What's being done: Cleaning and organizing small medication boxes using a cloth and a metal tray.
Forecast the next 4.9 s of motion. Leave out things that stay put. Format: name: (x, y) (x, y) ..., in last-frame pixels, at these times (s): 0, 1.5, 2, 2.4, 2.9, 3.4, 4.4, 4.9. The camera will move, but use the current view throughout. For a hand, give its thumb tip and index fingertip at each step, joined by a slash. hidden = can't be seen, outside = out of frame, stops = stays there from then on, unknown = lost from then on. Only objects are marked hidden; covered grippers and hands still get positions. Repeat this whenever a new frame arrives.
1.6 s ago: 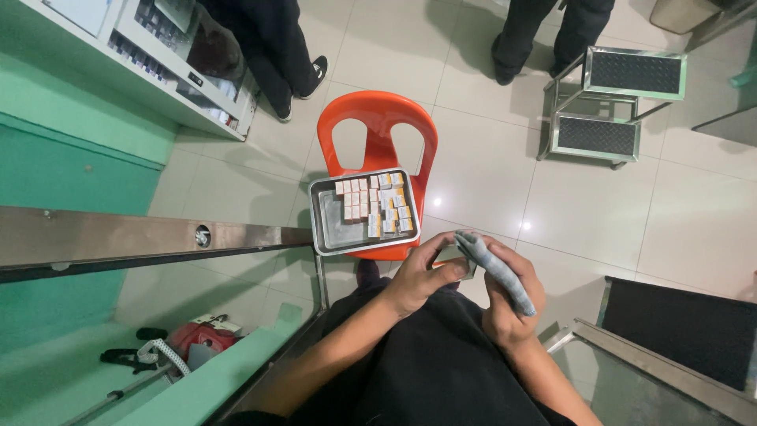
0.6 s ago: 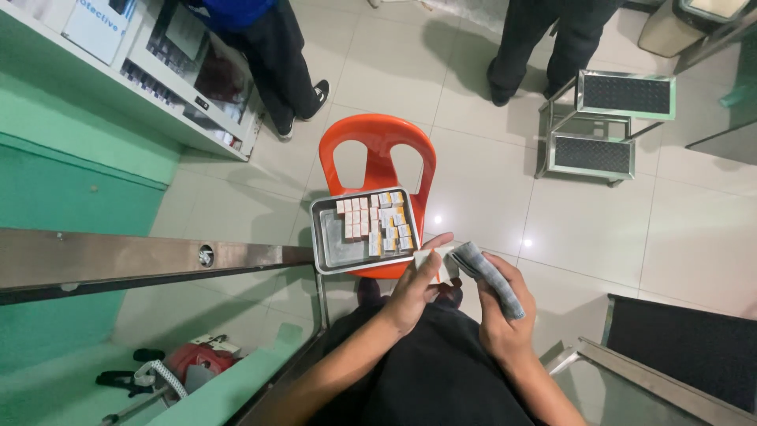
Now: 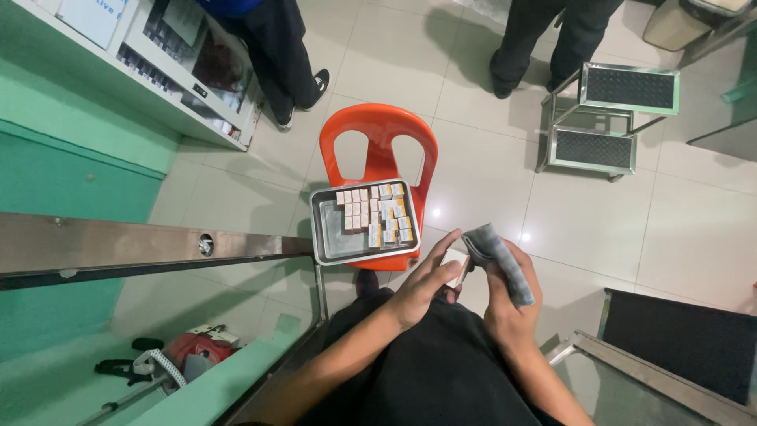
grey checked cloth: (500, 260) (502, 269) (504, 272) (499, 286) (483, 274) (493, 274) (503, 276) (495, 270)
orange and white medication box: (454, 266) (449, 260) (461, 271) (440, 241) (442, 260) (450, 263) (454, 260) (446, 254)
left hand: (457, 262)/(459, 230) (469, 277)/(454, 232) (477, 286)/(462, 240) (451, 258)/(439, 216) (444, 253)/(453, 227) (470, 274)/(467, 248) (475, 282)/(453, 227) (461, 264)/(447, 225)
right hand: (492, 263)/(495, 237) (486, 269)/(493, 249) (489, 278)/(494, 256) (485, 289)/(489, 264) (473, 266)/(471, 252) (481, 268)/(482, 252) (487, 271)/(489, 256) (479, 265)/(479, 249)

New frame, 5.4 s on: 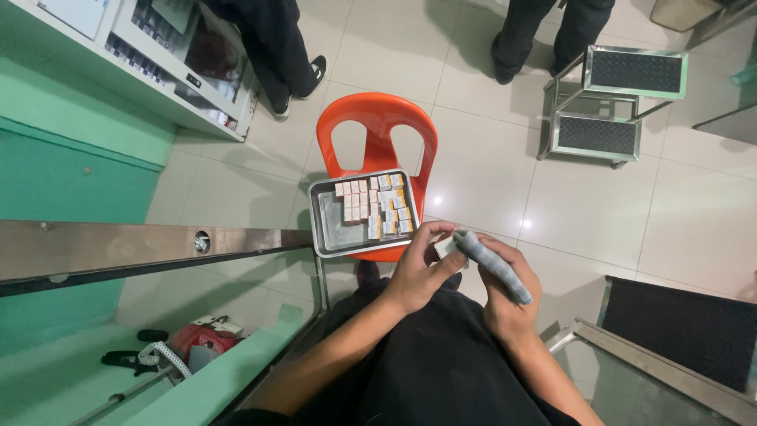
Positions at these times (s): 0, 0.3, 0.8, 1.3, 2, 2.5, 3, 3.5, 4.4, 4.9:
left hand: (466, 255)/(455, 225) (464, 254)/(458, 223) (463, 256)/(465, 240) (461, 263)/(465, 245) (455, 273)/(458, 224) (445, 257)/(438, 212) (466, 276)/(446, 214) (461, 278)/(449, 218) (451, 269)/(453, 218) (445, 275)/(449, 221)
right hand: (479, 259)/(480, 241) (482, 256)/(484, 238) (481, 253)/(483, 236) (475, 268)/(476, 241) (473, 260)/(474, 238) (475, 260)/(475, 240) (484, 270)/(484, 253) (470, 271)/(471, 260) stops

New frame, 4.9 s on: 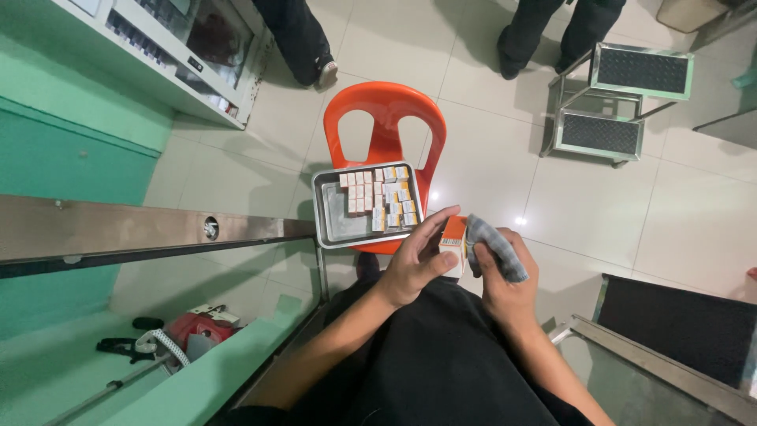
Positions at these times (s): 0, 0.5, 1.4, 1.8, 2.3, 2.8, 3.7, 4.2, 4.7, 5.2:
grey checked cloth: (496, 246) (485, 245) (489, 247) (493, 269) (500, 269) (515, 260) (509, 267) (513, 263) (532, 235) (538, 236)
orange and white medication box: (453, 244) (443, 244) (453, 245) (452, 247) (460, 249) (474, 258) (456, 261) (461, 260) (472, 267) (480, 267)
left hand: (456, 264)/(459, 210) (447, 263)/(447, 210) (460, 274)/(452, 214) (460, 262)/(452, 215) (465, 267)/(465, 218) (477, 279)/(476, 228) (474, 280)/(470, 235) (477, 279)/(477, 241) (487, 291)/(482, 243) (490, 296)/(473, 232)
right hand: (480, 243)/(481, 245) (465, 241)/(467, 247) (469, 244)/(473, 254) (467, 264)/(475, 271) (473, 269)/(485, 274) (493, 256)/(498, 266) (485, 273)/(492, 279) (486, 268)/(494, 271) (515, 235)/(517, 239) (530, 236)/(525, 229)

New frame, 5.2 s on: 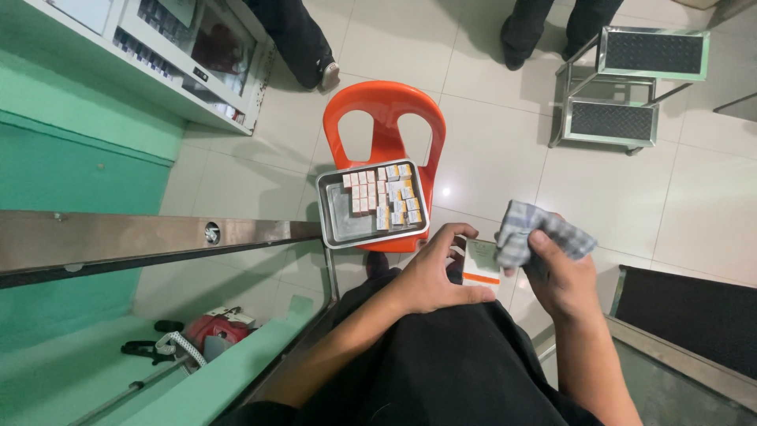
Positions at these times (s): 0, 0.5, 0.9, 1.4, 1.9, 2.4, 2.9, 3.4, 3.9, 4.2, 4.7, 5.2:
grey checked cloth: (538, 233) (508, 246) (506, 239) (505, 235) (509, 240) (510, 243) (522, 226) (496, 235) (485, 240) (486, 244) (489, 243) (484, 256)
orange and white medication box: (480, 265) (468, 267) (462, 252) (461, 249) (459, 254) (457, 257) (442, 253) (446, 243) (441, 244) stops
left hand: (491, 294)/(473, 230) (479, 284)/(470, 229) (468, 260)/(470, 223) (464, 259)/(470, 218) (460, 269)/(470, 222) (447, 257)/(473, 224) (467, 262)/(463, 248) (469, 253)/(482, 218) (459, 252)/(460, 236) (454, 254)/(457, 248) (461, 262)/(460, 257) (460, 257)/(456, 249)
right hand: (530, 233)/(525, 226) (502, 248)/(491, 237) (492, 239)/(490, 228) (494, 234)/(492, 224) (491, 233)/(527, 207) (497, 241)/(506, 221) (540, 217)/(538, 202) (509, 236)/(504, 211) (495, 252)/(490, 213) (495, 250)/(490, 213) (482, 252)/(485, 218) (476, 266)/(477, 229)

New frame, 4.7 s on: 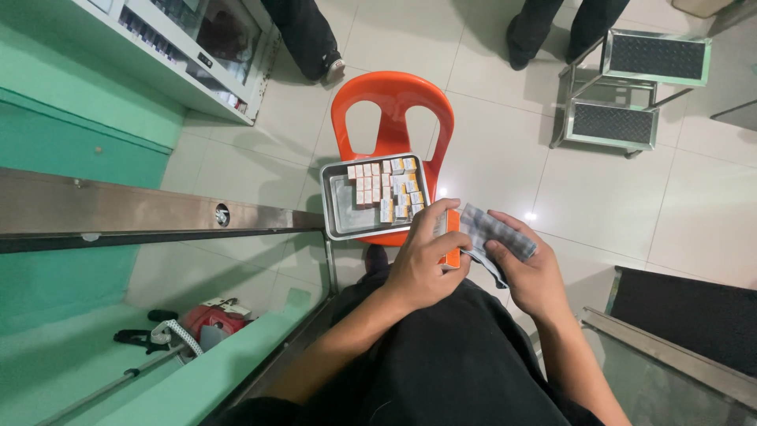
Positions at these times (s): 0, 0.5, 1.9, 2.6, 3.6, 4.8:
grey checked cloth: (494, 238) (489, 251) (456, 229) (536, 206) (543, 208) (481, 303)
orange and white medication box: (451, 238) (446, 236) (408, 222) (476, 206) (483, 236) (452, 304)
left hand: (467, 255)/(467, 250) (466, 250)/(462, 241) (436, 226)/(423, 228) (507, 206)/(493, 198) (443, 235)/(468, 203) (448, 297)/(443, 273)
right hand: (488, 246)/(491, 213) (481, 260)/(483, 224) (463, 229)/(460, 235) (526, 215)/(528, 199) (527, 222)/(521, 210) (479, 296)/(456, 296)

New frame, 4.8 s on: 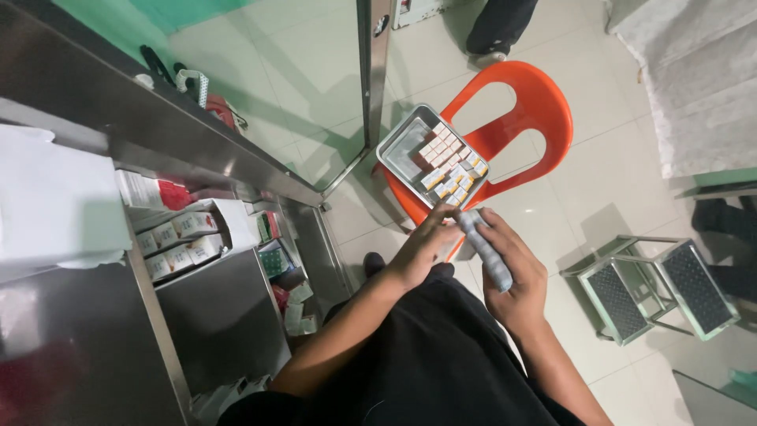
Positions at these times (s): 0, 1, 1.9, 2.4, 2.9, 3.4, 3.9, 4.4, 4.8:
grey checked cloth: (485, 250) (529, 295) (501, 269) (495, 222) (510, 208) (494, 221) (515, 217) (508, 244) (469, 276)
orange and white medication box: (450, 243) (504, 248) (465, 249) (461, 210) (474, 210) (465, 231) (472, 217) (473, 237) (478, 243)
left hand: (456, 233)/(466, 220) (513, 279)/(513, 248) (466, 267)/(473, 239) (478, 220)/(465, 195) (485, 224)/(470, 195) (475, 238)/(467, 217) (479, 225)/(480, 199) (477, 253)/(478, 238) (465, 264)/(479, 245)
right hand: (486, 246)/(477, 226) (522, 289)/(535, 267) (500, 265)/(496, 247) (477, 231)/(470, 216) (512, 220)/(496, 189) (492, 223)/(476, 210) (514, 215)/(501, 196) (502, 256)/(511, 221) (466, 295)/(475, 253)

